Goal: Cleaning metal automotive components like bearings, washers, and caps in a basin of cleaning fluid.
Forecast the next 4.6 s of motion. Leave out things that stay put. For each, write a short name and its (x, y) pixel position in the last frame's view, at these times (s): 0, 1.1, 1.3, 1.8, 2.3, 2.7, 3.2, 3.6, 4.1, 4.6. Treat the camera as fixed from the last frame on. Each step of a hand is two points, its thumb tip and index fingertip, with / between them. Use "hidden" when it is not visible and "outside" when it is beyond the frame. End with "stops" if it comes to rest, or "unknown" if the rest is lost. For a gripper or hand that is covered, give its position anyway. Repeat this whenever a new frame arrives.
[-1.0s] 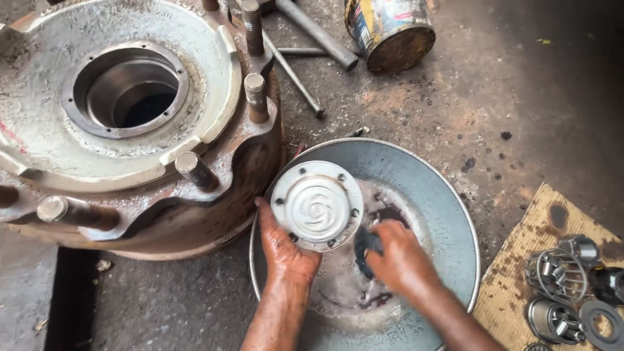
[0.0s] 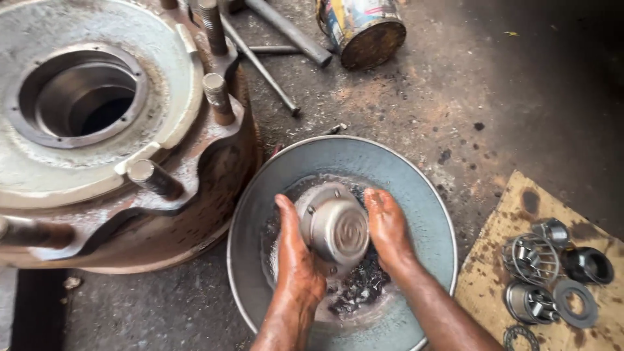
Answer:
round silver hub cap: (334, 229) (322, 232) (317, 226) (309, 210) (301, 206) (312, 215) (320, 218) (320, 205) (330, 204) (333, 208)
dark blue scrubbing rag: hidden (392, 244) (366, 232) (397, 209) (355, 230) (390, 243) (366, 234) (347, 226) (323, 217) (318, 228)
left hand: (277, 199)/(329, 197) (278, 174)/(302, 191) (287, 183)/(310, 196) (277, 189)/(292, 194) (266, 183)/(307, 193) (277, 187)/(315, 202) (287, 189)/(317, 210) (293, 186)/(312, 214) (294, 196)/(335, 211) (288, 194)/(328, 206)
right hand: (370, 194)/(366, 194) (380, 245)/(377, 234) (353, 231)/(355, 223) (404, 162)/(398, 194) (377, 197)/(357, 203) (378, 224)/(388, 219) (389, 177)/(385, 212) (359, 211)/(365, 220) (315, 227)/(328, 205) (318, 247)/(325, 222)

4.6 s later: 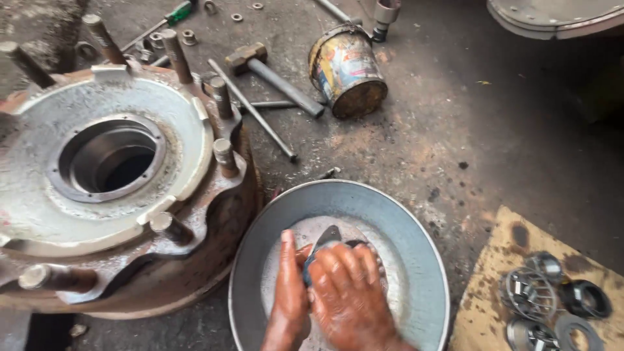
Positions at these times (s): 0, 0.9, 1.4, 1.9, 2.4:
dark blue scrubbing rag: (310, 270) (353, 250) (302, 238) (382, 275) (347, 272)
left hand: (281, 238)/(320, 246) (263, 240)/(299, 226) (287, 239)/(326, 230) (288, 235)/(318, 226) (296, 229)/(328, 229)
right hand: (311, 289)/(317, 264) (364, 270)/(369, 242) (306, 242)/(311, 231) (394, 281)/(382, 265) (312, 266)/(310, 228)

